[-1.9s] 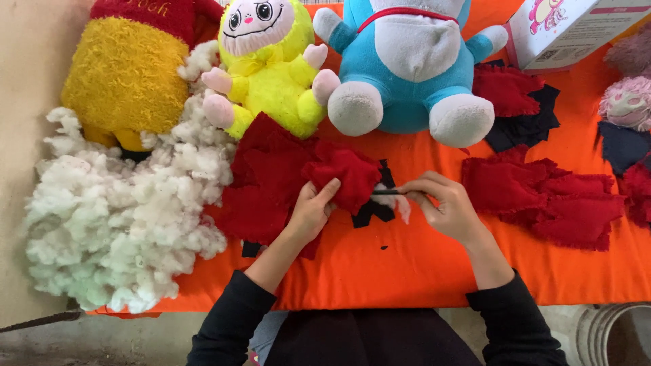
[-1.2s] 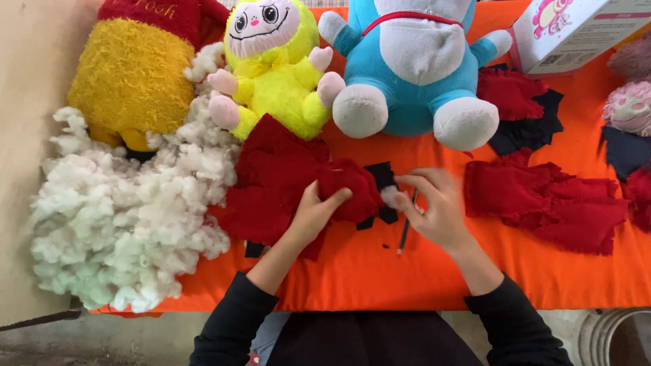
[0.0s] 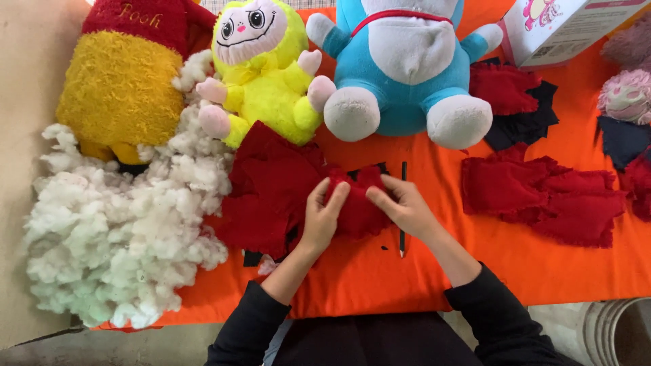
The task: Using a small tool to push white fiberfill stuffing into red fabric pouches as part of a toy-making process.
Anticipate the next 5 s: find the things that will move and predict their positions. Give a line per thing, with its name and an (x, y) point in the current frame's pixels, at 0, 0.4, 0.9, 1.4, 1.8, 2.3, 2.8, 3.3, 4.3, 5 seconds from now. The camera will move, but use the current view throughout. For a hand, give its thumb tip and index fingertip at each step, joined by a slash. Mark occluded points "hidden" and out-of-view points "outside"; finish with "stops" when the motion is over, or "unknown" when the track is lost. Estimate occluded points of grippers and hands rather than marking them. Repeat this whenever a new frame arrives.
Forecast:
small stuffed red fabric pouch: (357, 201) (351, 198) (360, 207) (367, 183) (367, 177) (376, 188) (368, 182) (363, 177) (366, 184) (358, 189)
left hand: (349, 183)/(353, 189) (331, 177)/(338, 194) (339, 183)/(342, 206) (361, 191)/(358, 187) (372, 203)/(360, 191) (377, 211)/(368, 200) (362, 187)/(360, 181) (349, 179)/(330, 176) (368, 201)/(364, 198) (360, 191)/(351, 196)
right hand: (371, 191)/(364, 199) (362, 201)/(360, 209) (372, 191)/(370, 202) (371, 191)/(369, 193) (369, 195)/(371, 189) (381, 186)/(380, 191) (375, 186)/(374, 183) (376, 184)/(374, 176) (367, 190)/(371, 187) (367, 207)/(359, 197)

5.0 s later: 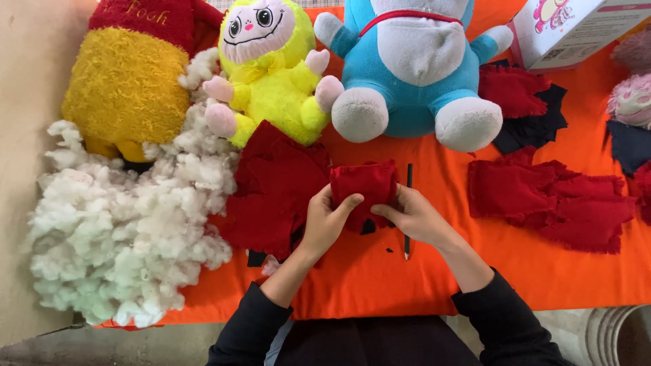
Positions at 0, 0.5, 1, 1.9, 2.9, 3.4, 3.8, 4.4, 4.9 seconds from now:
small stuffed red fabric pouch: (363, 190) (371, 192) (371, 191) (367, 203) (362, 202) (365, 205) (366, 211) (379, 203) (386, 181)
left hand: (365, 192)/(356, 197) (373, 198)/(362, 196) (361, 195)/(360, 195) (368, 207)/(368, 198) (363, 198)/(360, 191) (368, 200)/(369, 200) (366, 198)/(367, 202) (370, 203)/(365, 203) (372, 199)/(368, 198)
right hand: (372, 209)/(364, 198) (376, 195)/(375, 189) (377, 197)/(372, 188) (376, 198)/(377, 198) (376, 198)/(369, 196) (377, 195)/(374, 206) (376, 196)/(378, 209) (387, 182)/(386, 180) (373, 199)/(372, 185)

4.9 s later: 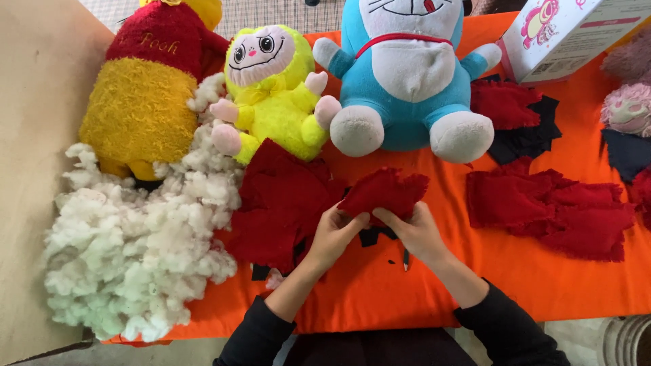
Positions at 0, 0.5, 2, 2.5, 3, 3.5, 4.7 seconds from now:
small stuffed red fabric pouch: (384, 195) (381, 196) (369, 189) (367, 191) (376, 200) (363, 209) (344, 194)
dark green pencil: (406, 254) (406, 254) (406, 254) (406, 254) (406, 254) (406, 254) (416, 223)
left hand: (372, 213)/(368, 212) (374, 213)/(370, 210) (369, 209)/(363, 205) (366, 208)/(363, 206) (376, 218)/(369, 210) (355, 207)/(350, 226) (332, 190)/(332, 194)
right hand: (373, 213)/(372, 199) (374, 214)/(373, 209) (383, 205)/(384, 220) (375, 211)/(371, 212) (381, 206)/(378, 205) (369, 223)/(364, 223) (401, 197)/(416, 199)

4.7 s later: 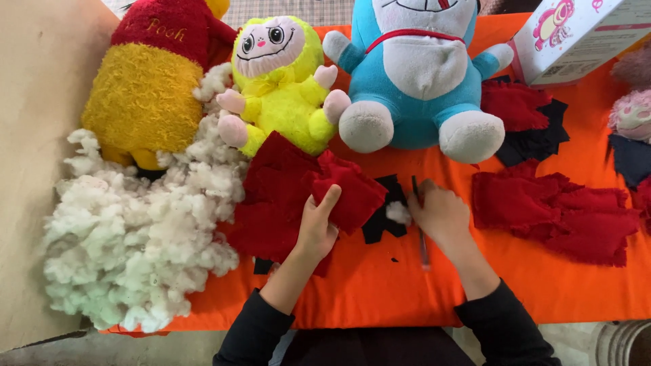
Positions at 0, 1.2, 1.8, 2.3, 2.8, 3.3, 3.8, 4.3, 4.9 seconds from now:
small stuffed red fabric pouch: (349, 191) (317, 177) (315, 179) (315, 178) (308, 175) (321, 180) (314, 179) (317, 183) (335, 192)
dark green pencil: (420, 223) (391, 185) (397, 185) (398, 185) (399, 180) (393, 187) (389, 190) (388, 194) (390, 198)
left hand: (337, 187)/(337, 191) (315, 180)/(324, 188) (323, 191)/(324, 196) (321, 186)/(322, 187) (313, 180)/(316, 188) (331, 195)/(329, 193) (308, 189)/(313, 190) (304, 174)/(309, 177) (328, 177)/(330, 181)
right hand: (406, 196)/(420, 199) (418, 192)/(408, 185) (422, 189)/(412, 183) (423, 187)/(414, 183) (436, 177)/(425, 178) (415, 191)/(402, 183) (409, 197)/(394, 186) (403, 200)/(388, 192) (398, 201)/(381, 192)

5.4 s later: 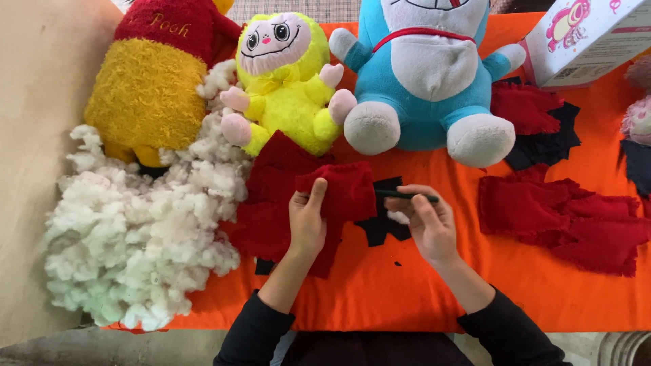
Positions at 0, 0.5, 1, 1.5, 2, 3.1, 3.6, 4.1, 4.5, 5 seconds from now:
small stuffed red fabric pouch: (338, 191) (331, 185) (340, 193) (347, 198) (350, 198) (351, 199) (353, 200) (356, 194) (355, 190) (344, 186)
dark green pencil: (400, 195) (400, 190) (408, 197) (411, 198) (412, 197) (412, 196) (413, 196) (416, 190) stops
left hand: (322, 181)/(325, 185) (313, 175)/(315, 188) (324, 183)/(324, 195) (335, 187)/(332, 198) (337, 191)/(334, 201) (337, 192)/(336, 202) (340, 191)/(338, 202) (334, 180)/(344, 183) (331, 181)/(334, 191) (321, 178)/(326, 188)
right hand: (418, 198)/(400, 190) (422, 194)/(406, 185) (426, 197)/(408, 191) (427, 197)/(409, 194) (426, 195)/(408, 192) (426, 195)/(407, 192) (427, 196)/(406, 194) (434, 189)/(415, 184) (436, 190)/(416, 183) (442, 189)/(423, 183)

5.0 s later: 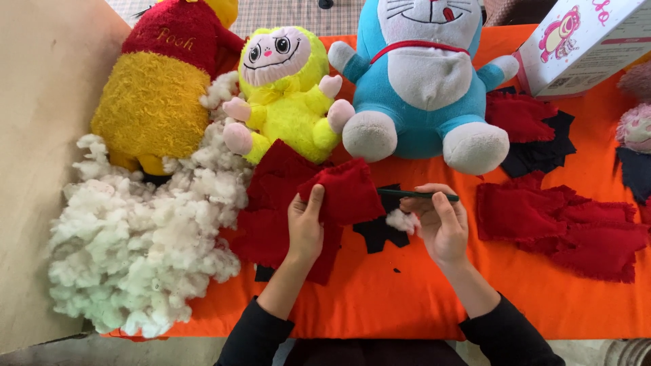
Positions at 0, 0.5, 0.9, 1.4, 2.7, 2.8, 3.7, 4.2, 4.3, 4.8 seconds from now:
small stuffed red fabric pouch: (343, 192) (346, 193) (344, 192) (347, 192) (324, 186) (319, 187) (339, 196) (336, 190) stops
dark green pencil: (413, 194) (414, 197) (416, 192) (415, 193) (432, 192) (425, 214) (423, 198) (417, 193) stops
left hand: (320, 185)/(325, 194) (334, 189)/(330, 198) (333, 187)/(331, 189) (335, 189)/(333, 183) (295, 171)/(312, 171) (292, 176)/(314, 171) (327, 189)/(323, 190) (336, 186)/(326, 184) stops
right hand: (439, 194)/(420, 189) (432, 199)/(415, 192) (443, 193)/(425, 188) (434, 196)/(417, 188) (471, 183)/(456, 187) (448, 183)/(444, 189) (453, 193)/(444, 193) (446, 193)/(435, 193) (435, 195)/(426, 193) (446, 194)/(434, 194)

